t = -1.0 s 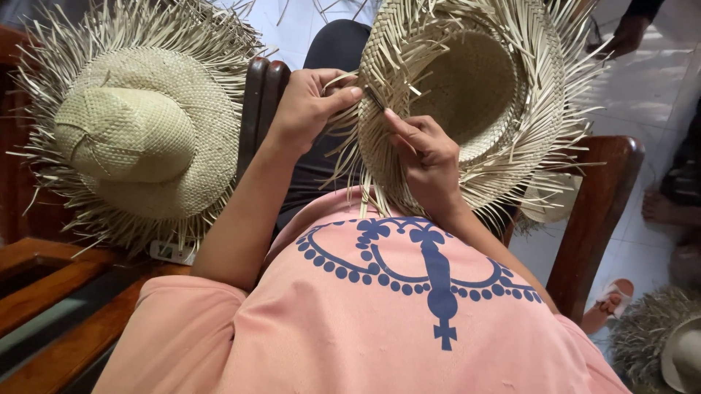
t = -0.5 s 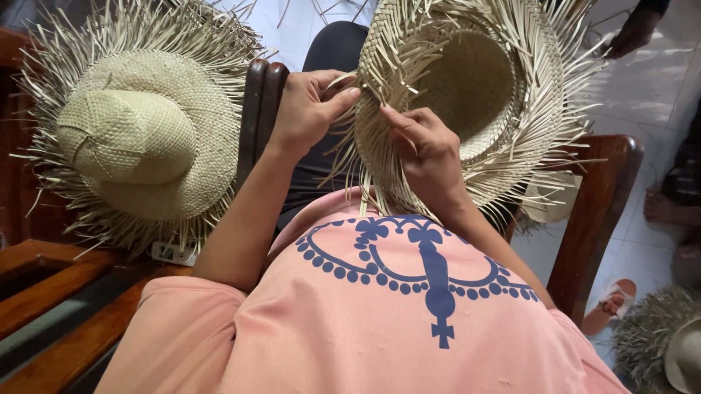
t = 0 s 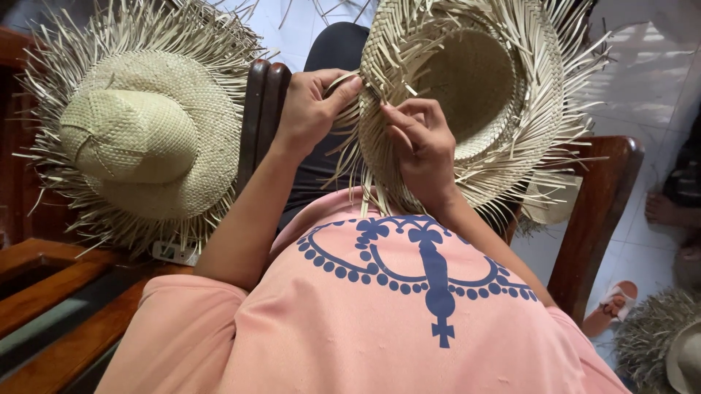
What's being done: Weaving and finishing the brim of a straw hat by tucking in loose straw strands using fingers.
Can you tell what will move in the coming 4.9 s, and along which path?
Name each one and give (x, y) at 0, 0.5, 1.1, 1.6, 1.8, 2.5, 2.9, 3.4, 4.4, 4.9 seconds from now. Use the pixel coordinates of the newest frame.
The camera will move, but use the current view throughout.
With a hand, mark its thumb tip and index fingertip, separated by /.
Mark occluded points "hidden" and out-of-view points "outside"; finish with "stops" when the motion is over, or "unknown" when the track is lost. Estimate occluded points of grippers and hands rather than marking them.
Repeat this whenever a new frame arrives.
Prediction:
small metal weaving tool: (378, 98) (382, 103) (392, 110) (381, 105) (380, 106) (384, 105) (384, 107) (380, 108) (375, 115) (380, 111)
left hand: (361, 81)/(369, 82) (364, 92)/(366, 103) (346, 65)/(331, 67) (362, 85)/(362, 90) (363, 91)/(361, 96) (361, 82)/(363, 76) (358, 84)/(356, 75) (357, 75)/(358, 71) (365, 95)/(361, 91) (368, 94)/(371, 90)
right hand: (392, 125)/(387, 104) (387, 114)/(389, 100) (381, 114)/(382, 100) (377, 116)/(384, 104) (375, 117)/(381, 103) (377, 116)/(386, 102) (377, 118)/(385, 105) (375, 121)/(383, 107) (375, 121)/(376, 108) (393, 153)/(377, 107)

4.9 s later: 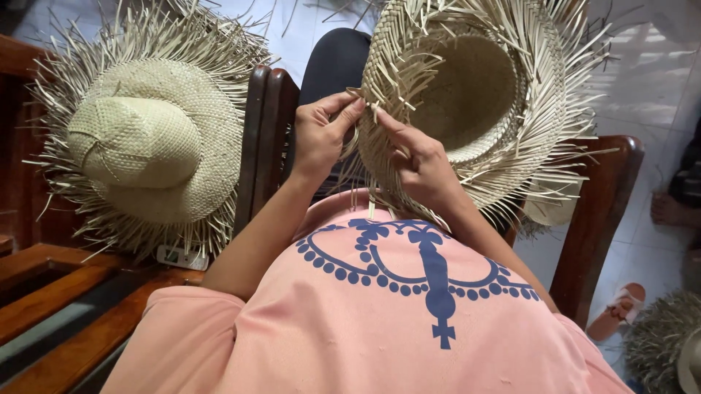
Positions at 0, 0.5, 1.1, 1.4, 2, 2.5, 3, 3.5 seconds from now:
small metal weaving tool: (378, 113) (377, 121) (394, 123) (392, 119) (378, 113) (419, 125) (426, 116) (430, 123)
left hand: (366, 96)/(369, 93) (364, 94)/(367, 85) (371, 100)/(373, 94) (369, 97)/(371, 91) (361, 97)/(361, 91) (361, 101)/(361, 93) (360, 92)/(365, 90) (347, 83)/(353, 77)
right hand: (391, 154)/(374, 109) (402, 169)/(383, 126) (390, 149)/(391, 109) (390, 145)/(391, 107) (404, 158)/(390, 124) (398, 132)/(402, 116) (405, 116)/(411, 112) (405, 123)/(406, 116)

